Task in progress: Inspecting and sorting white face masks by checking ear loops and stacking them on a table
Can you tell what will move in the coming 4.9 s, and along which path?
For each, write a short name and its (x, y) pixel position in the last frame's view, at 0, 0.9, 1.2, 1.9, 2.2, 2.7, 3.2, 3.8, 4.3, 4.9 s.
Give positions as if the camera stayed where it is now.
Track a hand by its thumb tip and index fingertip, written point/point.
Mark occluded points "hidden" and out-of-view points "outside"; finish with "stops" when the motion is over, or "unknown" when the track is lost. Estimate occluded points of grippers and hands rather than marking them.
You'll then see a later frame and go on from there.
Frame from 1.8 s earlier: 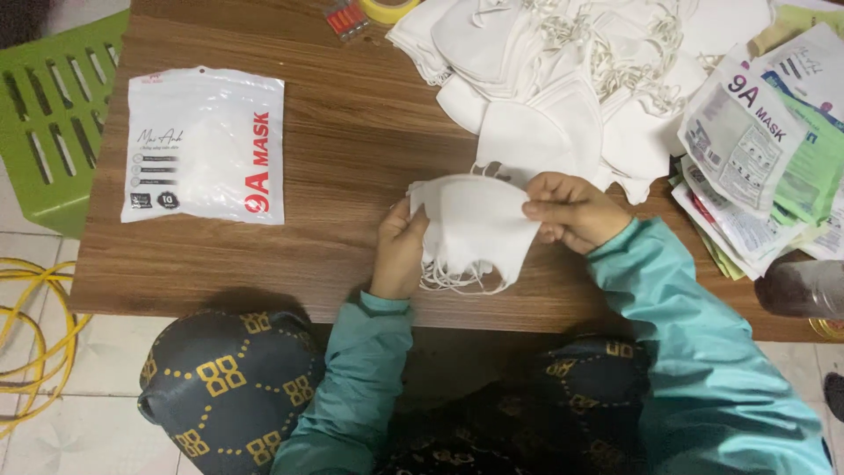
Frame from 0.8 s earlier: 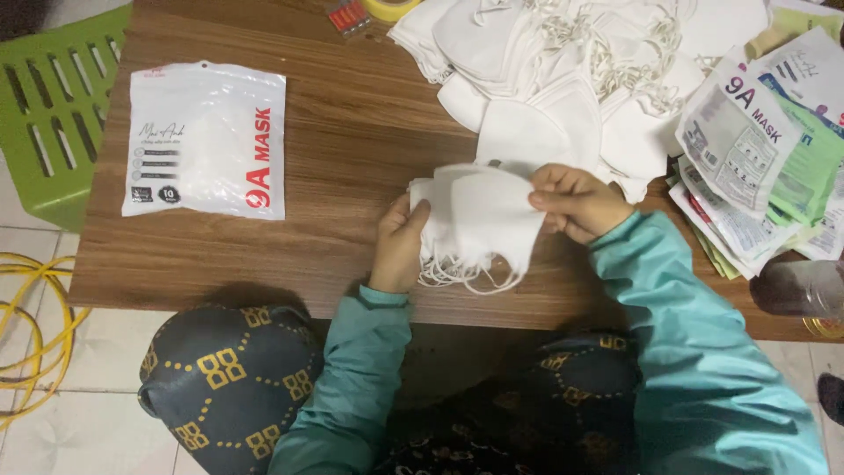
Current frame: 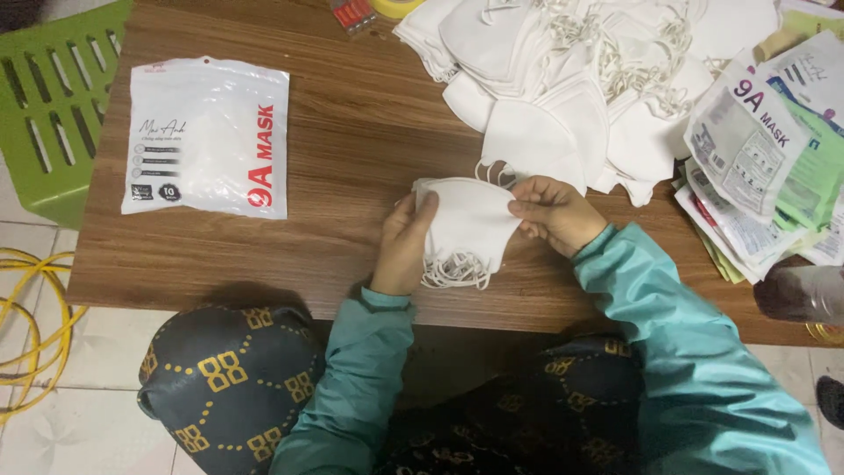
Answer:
stack of white face masks: (462, 230) (507, 216) (510, 230) (519, 225) (547, 221) (536, 221) (536, 221) (545, 179) (604, 158) (604, 158)
white face mask: (467, 222) (476, 207) hidden hidden hidden hidden hidden hidden hidden hidden
white face mask: (531, 140) (549, 153) (518, 183) (493, 213) (504, 209) hidden hidden hidden hidden hidden
white face mask: hidden hidden hidden (537, 170) (558, 142) (504, 241) (413, 192) (423, 201) (474, 230) (475, 231)
left hand: (435, 192)/(440, 189) (447, 209)/(449, 186) (443, 199)/(447, 188) (439, 200)/(445, 194) (437, 196)/(444, 181) (454, 208)/(470, 195) (356, 181)/(373, 164) (374, 177)/(390, 169) (447, 207)/(457, 202) (449, 206)/(460, 200)
right hand: (513, 209)/(513, 196) (580, 132)/(585, 127) (560, 167)/(557, 163) (550, 185)/(573, 157) (581, 149)/(594, 140) (521, 218)/(518, 220) (493, 194)/(506, 175) (517, 181)/(543, 145) (586, 160)/(609, 118) (588, 162)/(598, 137)

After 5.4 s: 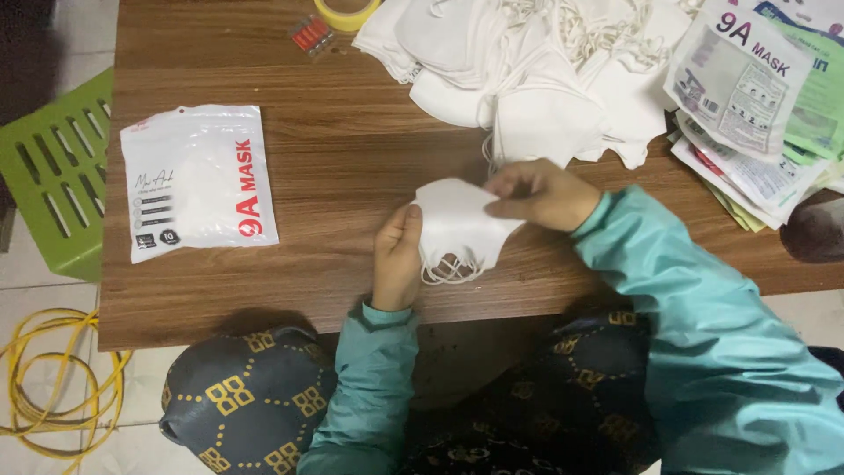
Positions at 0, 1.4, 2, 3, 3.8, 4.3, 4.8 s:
white face mask: hidden (531, 128) (514, 134) (460, 225) (458, 227) hidden hidden
white face mask: hidden hidden hidden (529, 129) (530, 134) (461, 216) (460, 227)
left hand: (412, 206)/(429, 201) (430, 213)/(438, 200) (418, 208)/(425, 194) (420, 209)/(429, 198) (420, 209)/(427, 197) (411, 206)/(421, 198) (423, 209)/(429, 199)
right hand: (483, 217)/(476, 201) (552, 147)/(567, 94) (544, 126)/(547, 117) (550, 149)/(562, 92) (566, 129)/(567, 120) (484, 189)/(484, 179) (523, 154)/(529, 124)

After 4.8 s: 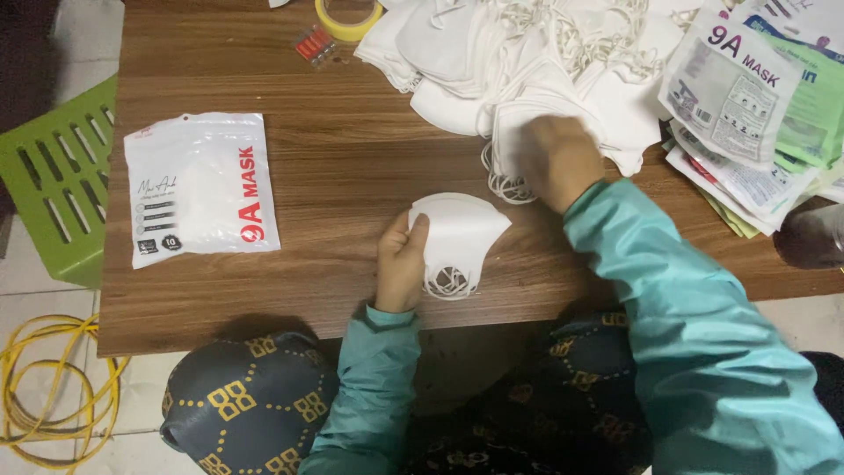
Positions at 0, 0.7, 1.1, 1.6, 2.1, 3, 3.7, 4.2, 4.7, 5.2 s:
white face mask: hidden (530, 140) (535, 137) (538, 141) (526, 138) (462, 231) (451, 229) hidden hidden hidden
white face mask: hidden hidden hidden hidden hidden (535, 169) (513, 195) (472, 238) (470, 237) (465, 235)
white face mask: hidden hidden hidden hidden hidden hidden hidden (536, 135) (534, 138) (501, 154)
left hand: (424, 214)/(430, 204) (425, 214)/(431, 206) (422, 215)/(428, 204) (422, 214)/(428, 205) (421, 213)/(426, 204) (425, 218)/(424, 198) (427, 226)/(407, 189) stops
right hand: (522, 160)/(527, 131) (559, 143)/(564, 121) (570, 129)/(572, 110) (575, 124)/(581, 108) (570, 108)/(572, 102) (534, 163)/(561, 144) (518, 165)/(517, 156) (463, 217)/(463, 207) (558, 154)/(573, 116) (530, 167)/(533, 162)

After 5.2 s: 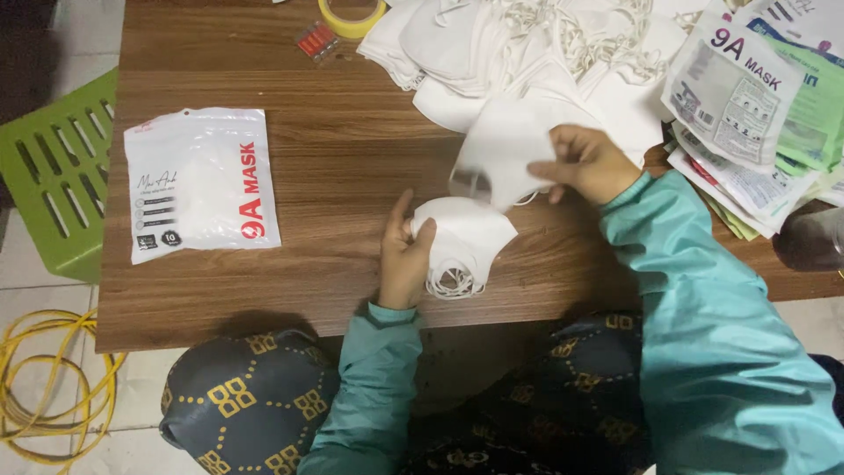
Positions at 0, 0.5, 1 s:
white face mask: (505, 154) (467, 234) (465, 231)
right hand: (533, 167)/(536, 163) (486, 217)/(487, 205) (567, 145)/(583, 104)

